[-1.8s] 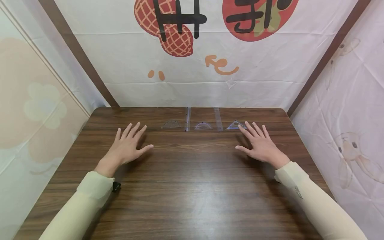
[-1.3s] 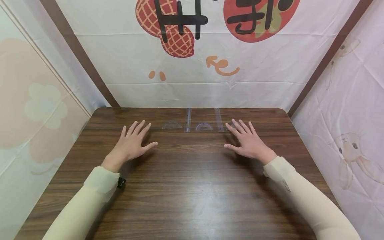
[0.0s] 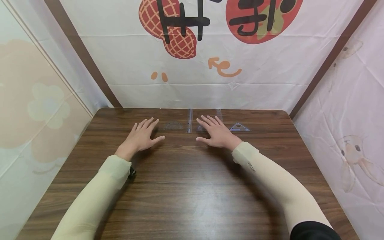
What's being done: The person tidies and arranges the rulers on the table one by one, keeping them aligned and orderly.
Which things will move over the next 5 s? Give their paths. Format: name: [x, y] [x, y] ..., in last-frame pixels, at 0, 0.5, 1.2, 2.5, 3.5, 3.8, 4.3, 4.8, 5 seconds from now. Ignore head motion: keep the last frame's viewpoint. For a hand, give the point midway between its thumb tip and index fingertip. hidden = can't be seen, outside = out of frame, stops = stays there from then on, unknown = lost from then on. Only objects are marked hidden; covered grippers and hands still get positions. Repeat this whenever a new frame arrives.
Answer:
left hand: [153, 128] [155, 127] [157, 126] [161, 126] [160, 127] [160, 127] [159, 129] [160, 131] [160, 132]
right hand: [189, 129] [180, 128] [173, 128] [171, 126] [171, 127] [170, 128] [170, 129] stops

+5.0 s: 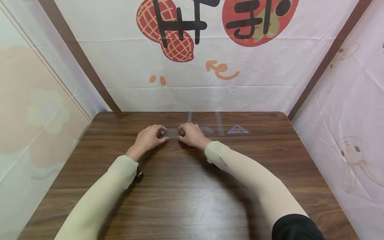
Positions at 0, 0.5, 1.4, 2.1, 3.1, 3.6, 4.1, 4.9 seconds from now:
clear protractor: [172, 133] [173, 137] [173, 148] [172, 156] [169, 168] [167, 171] stops
left hand: [159, 134] [160, 138] [160, 149] [159, 156] [155, 168] [154, 171] stops
right hand: [170, 134] [171, 138] [173, 150] [172, 157] [169, 170] [168, 173] stops

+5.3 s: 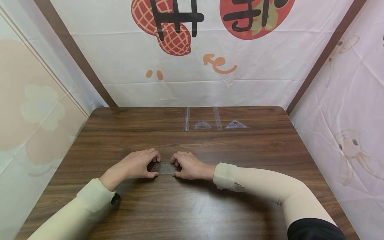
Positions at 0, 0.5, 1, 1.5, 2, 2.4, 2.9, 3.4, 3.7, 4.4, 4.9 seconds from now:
left hand: [151, 168] [154, 164] [164, 148] [172, 137] [179, 131] [185, 127] [190, 125] stops
right hand: [165, 169] [166, 165] [174, 158] [184, 146] [192, 135] [198, 129] stops

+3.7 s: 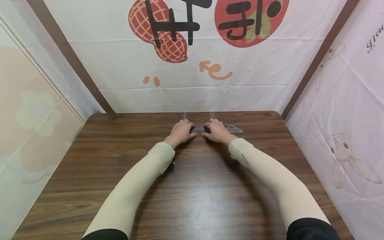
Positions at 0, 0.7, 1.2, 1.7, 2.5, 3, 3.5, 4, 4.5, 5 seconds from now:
blue-tinted protractor: [199, 130] [199, 130] [199, 131] [199, 131] [198, 130] [198, 130] [197, 132] [196, 136] [194, 139] [193, 145]
left hand: [188, 130] [188, 131] [188, 130] [188, 130] [187, 129] [187, 129] [186, 132] [185, 136] [183, 140] [182, 145]
right hand: [195, 130] [195, 131] [195, 131] [195, 130] [195, 131] [195, 131] [194, 134] [194, 137] [193, 141] [192, 146]

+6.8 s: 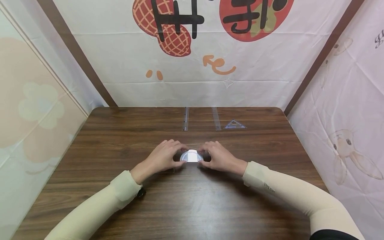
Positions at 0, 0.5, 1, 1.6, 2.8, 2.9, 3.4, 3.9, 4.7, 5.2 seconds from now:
blue-tinted protractor: [192, 156] [190, 162] [189, 165] stops
left hand: [179, 156] [177, 162] [177, 165] [178, 166] [178, 166] [178, 166] [178, 166] [177, 166] [178, 166] [178, 157]
right hand: [190, 158] [189, 163] [188, 167] [188, 169] [188, 168] [188, 168] [188, 169] [188, 168] [188, 168] [187, 163]

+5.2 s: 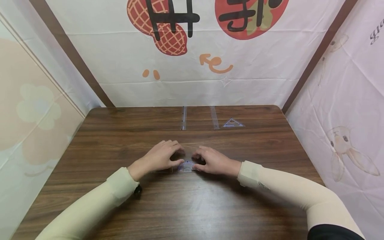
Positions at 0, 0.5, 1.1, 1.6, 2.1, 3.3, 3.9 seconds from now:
left hand: [176, 157] [174, 142] [171, 127] [172, 122] [174, 117] [173, 113] [174, 113]
right hand: [185, 162] [183, 150] [182, 139] [180, 135] [179, 131] [176, 132] [177, 134]

